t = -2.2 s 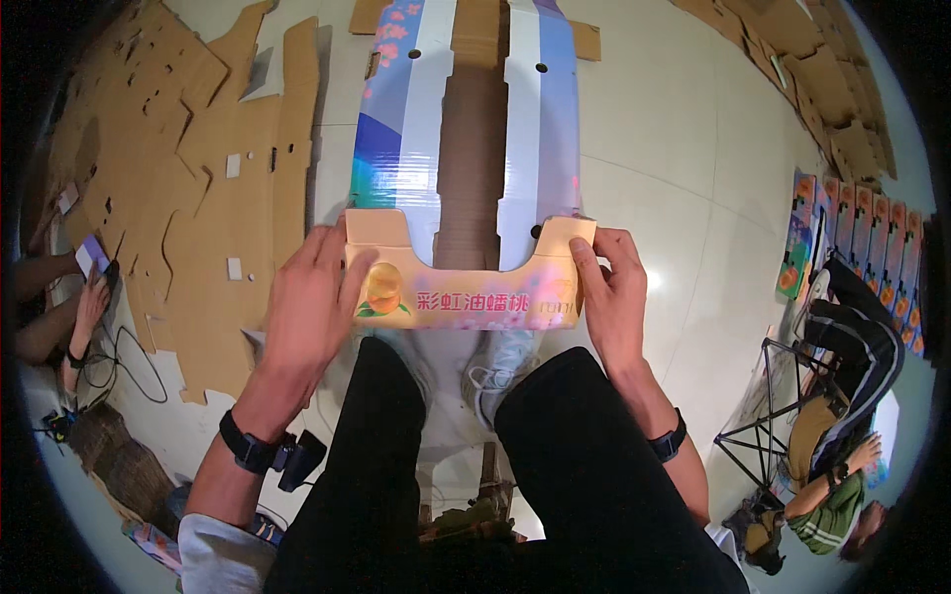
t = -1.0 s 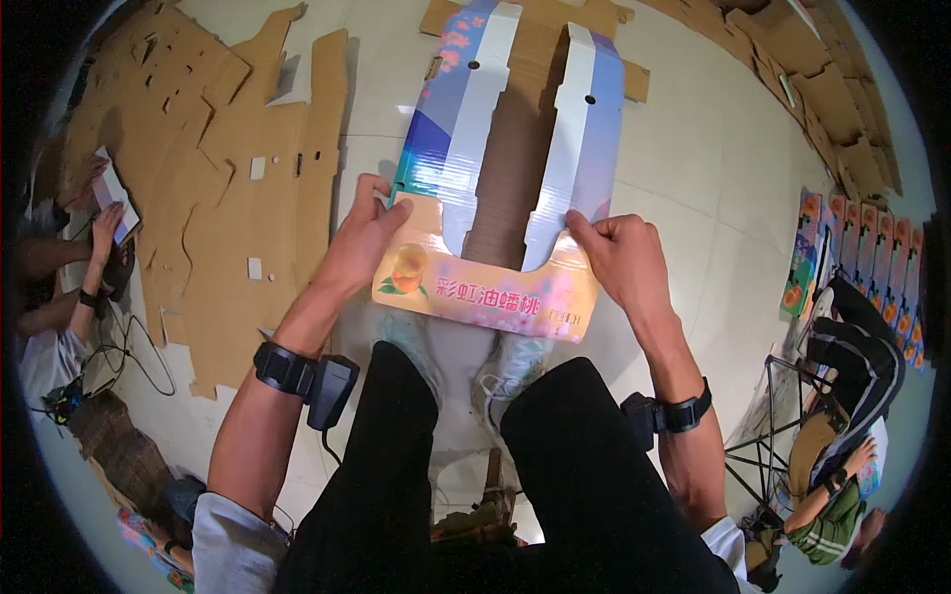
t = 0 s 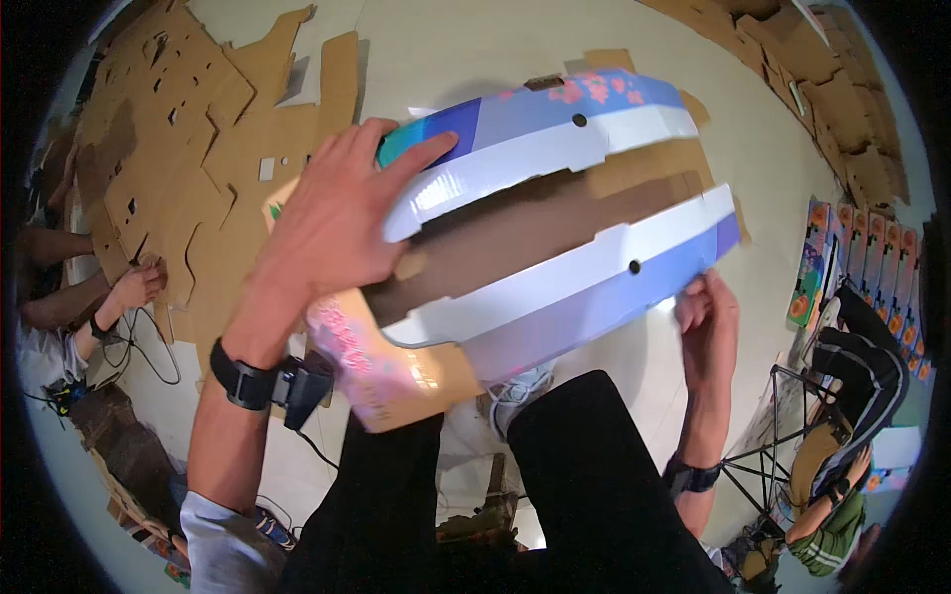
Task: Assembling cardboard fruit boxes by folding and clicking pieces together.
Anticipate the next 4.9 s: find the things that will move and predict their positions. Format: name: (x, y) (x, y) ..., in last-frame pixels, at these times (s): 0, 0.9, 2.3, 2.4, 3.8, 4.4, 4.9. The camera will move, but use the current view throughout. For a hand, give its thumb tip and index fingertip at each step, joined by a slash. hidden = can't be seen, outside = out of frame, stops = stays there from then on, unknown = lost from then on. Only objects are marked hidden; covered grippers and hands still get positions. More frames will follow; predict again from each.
colorful printed cardboard peach box: (513, 245) (486, 264) (496, 301) (492, 297) (510, 292) (471, 284) (449, 291)
left hand: (391, 231)/(444, 139) (397, 223)/(458, 167) (374, 252)/(445, 193) (387, 249)/(459, 194) (410, 239)/(471, 190) (418, 246)/(475, 188) (418, 244)/(476, 189)
right hand: (698, 278)/(679, 283) (624, 201)/(619, 204) (670, 228)/(636, 226) (656, 239)/(633, 250) (650, 242)/(700, 233) (652, 240)/(639, 230) (567, 331)/(571, 270)

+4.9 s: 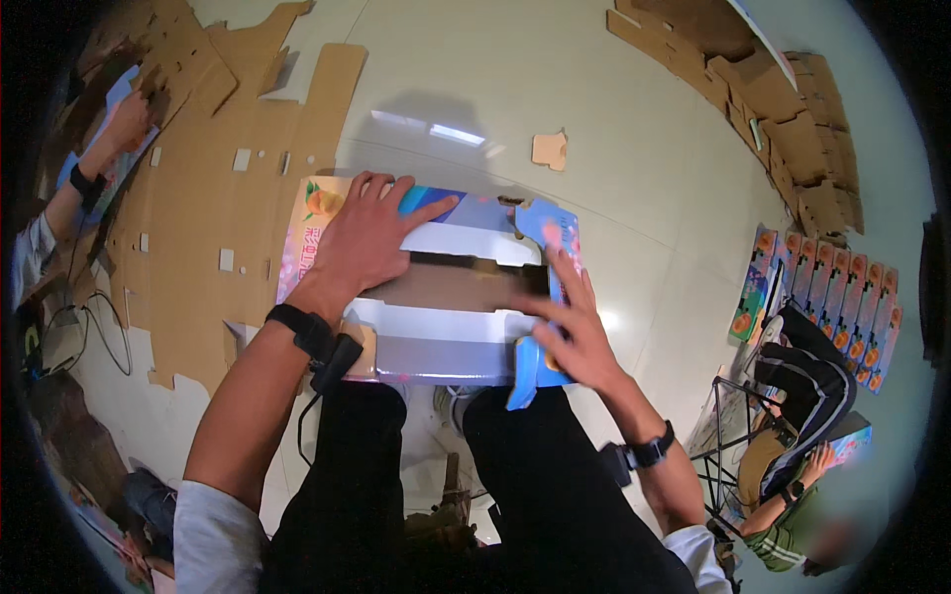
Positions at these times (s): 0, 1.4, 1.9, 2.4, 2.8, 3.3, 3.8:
colorful printed cardboard peach box: (434, 285) (439, 284) (666, 217) (740, 218) stops
colorful printed cardboard peach box: (201, 208) (201, 208) (201, 208) (204, 184) (225, 164) (334, 119) (460, 141)
left hand: (390, 244)/(450, 197) (405, 252)/(449, 189) (309, 295)/(276, 258) (253, 250)/(239, 258) (284, 225)/(268, 236) (416, 149)/(397, 158) (342, 171)/(357, 159)
right hand: (525, 332)/(531, 277) (461, 320)/(481, 319) (684, 288)/(691, 282) (593, 314)/(589, 310) (541, 320)/(538, 317) (466, 317)/(477, 244) (594, 269)/(595, 233)

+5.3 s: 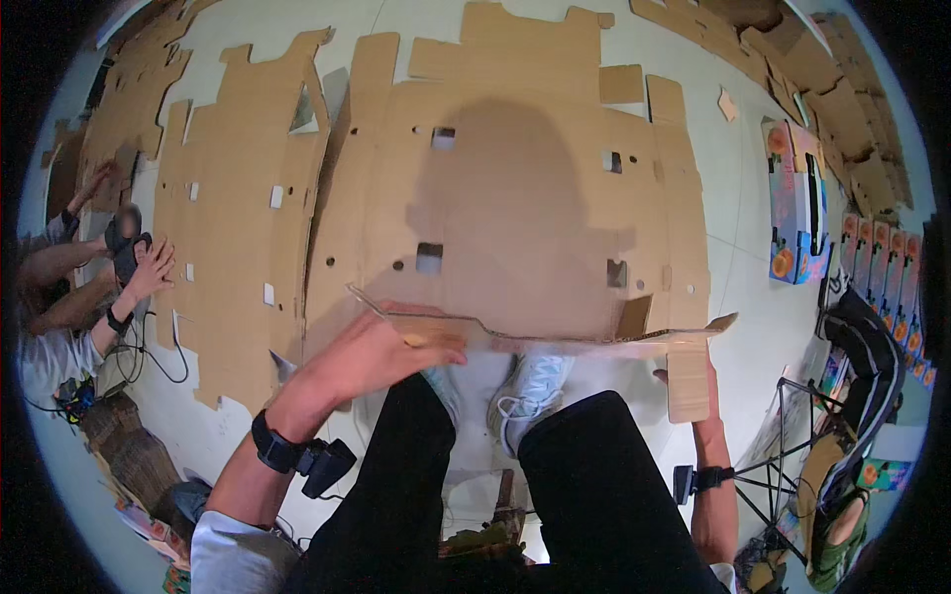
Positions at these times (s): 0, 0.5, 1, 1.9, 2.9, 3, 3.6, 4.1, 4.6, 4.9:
colorful printed cardboard peach box: (520, 208) (531, 223) (520, 224) (494, 233) (495, 271) (492, 265) (508, 236) (497, 223) stops
left hand: (441, 364)/(461, 333) (433, 377)/(483, 331) (392, 315)/(403, 282) (349, 306)/(360, 270) (429, 385)/(451, 365) (439, 388)/(477, 372) (420, 379)/(443, 342) (411, 302)/(378, 259) (398, 252)/(391, 262) (393, 237)/(384, 252)
right hand: (673, 357)/(692, 322) (683, 326)/(689, 314) (597, 336)/(641, 268) (601, 338)/(597, 278) (554, 363)/(580, 289) (543, 360)/(573, 288) (636, 303)/(602, 283) (591, 295)/(601, 257) (589, 267)/(600, 271) (585, 273)/(584, 263)

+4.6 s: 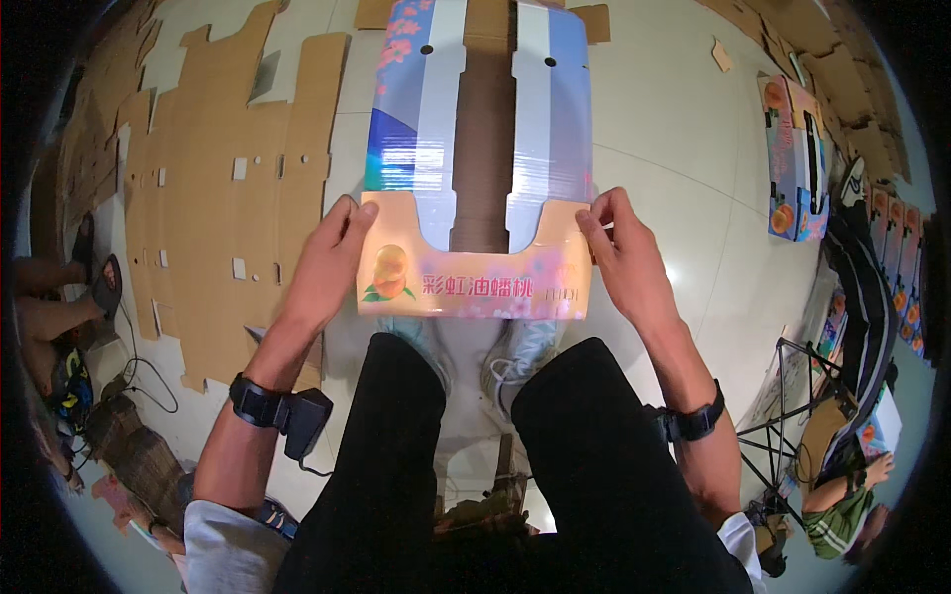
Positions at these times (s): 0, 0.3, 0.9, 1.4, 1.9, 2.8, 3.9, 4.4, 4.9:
colorful printed cardboard peach box: (480, 163) (482, 164) (487, 224) (464, 268) (456, 263) (467, 271) stops
left hand: (373, 207)/(367, 219) (368, 192)/(359, 210) (400, 209)/(392, 112) (363, 228)/(382, 149) (365, 218)/(381, 148) (362, 228)/(416, 168) (373, 222)/(430, 164) (368, 224)/(428, 167) (365, 225)/(426, 170)
right hand: (585, 214)/(596, 219) (580, 221)/(578, 212) (652, 166)/(661, 154) (589, 271)/(585, 271) (631, 212)/(593, 229) (664, 183)/(648, 183) (731, 312)/(709, 323) (625, 249)/(643, 237) (639, 207)/(638, 208)

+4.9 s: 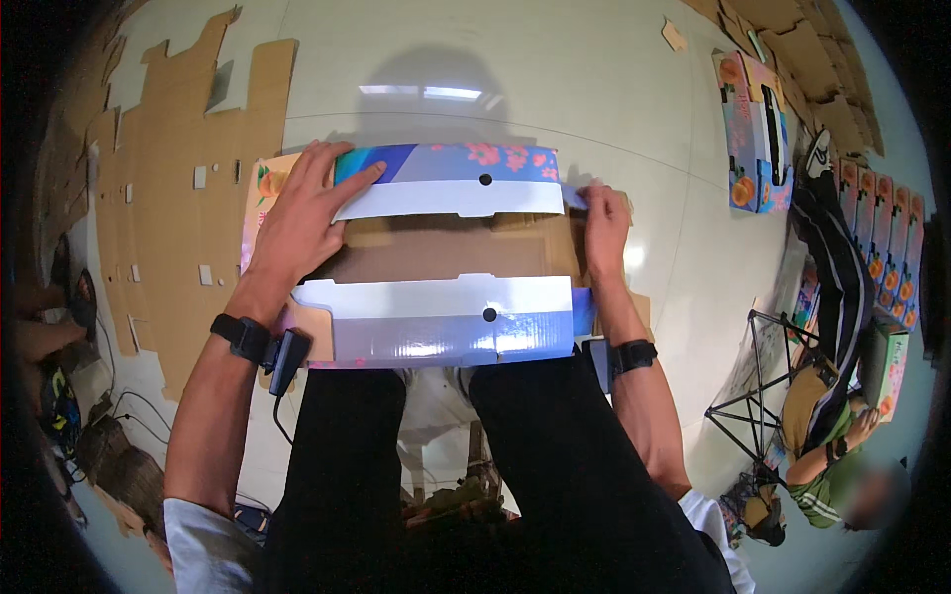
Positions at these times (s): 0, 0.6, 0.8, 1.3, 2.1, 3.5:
colorful printed cardboard peach box: (419, 257) (414, 249) (410, 246) (377, 249) (391, 252) (627, 195)
colorful printed cardboard peach box: (171, 226) (171, 226) (171, 226) (171, 226) (171, 226) (185, 195)
left hand: (320, 221)/(374, 164) (335, 216)/(383, 164) (341, 216)/(383, 162) (343, 215)/(383, 160) (341, 212)/(382, 158) (237, 267)/(224, 243)
right hand: (588, 186)/(589, 188) (575, 186)/(633, 184) (590, 142)/(646, 142) (528, 309)/(496, 244) (470, 357)/(432, 289) (622, 268)/(647, 219)

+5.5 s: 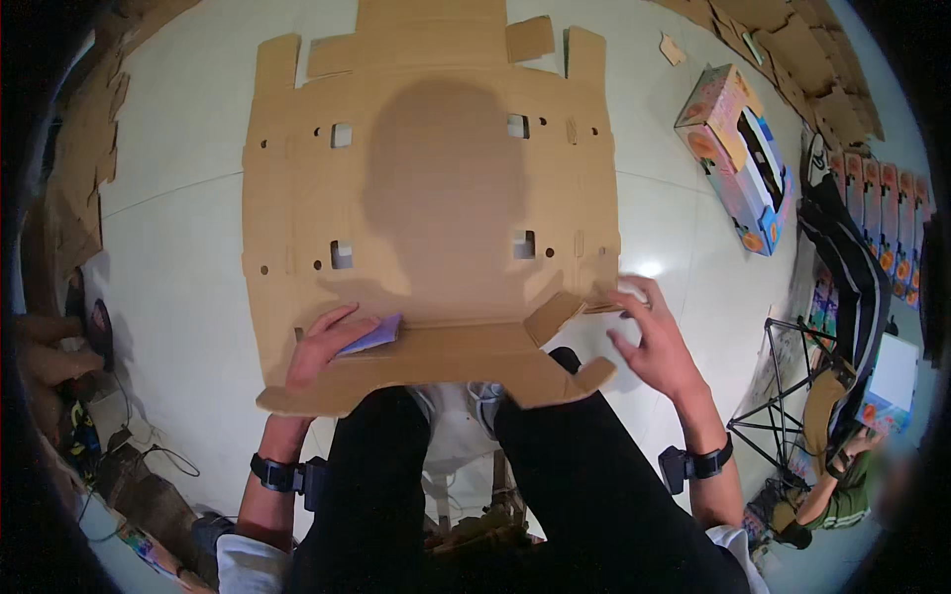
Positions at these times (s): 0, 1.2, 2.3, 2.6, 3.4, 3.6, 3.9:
colorful printed cardboard peach box: (431, 200) (416, 229) (437, 265) (437, 269) (441, 263) (443, 251) (444, 251)
left hand: (374, 365)/(376, 324) (303, 337)/(306, 300) (398, 394)/(381, 366) (387, 385)/(391, 347) (327, 404)/(381, 368) (350, 394)/(375, 343) (353, 325)/(321, 263)
right hand: (619, 320)/(609, 287) (511, 313)/(535, 221) (503, 317)/(537, 243) (505, 317)/(540, 246) (519, 309)/(550, 239) (526, 312)/(554, 243) (564, 293)/(562, 257)

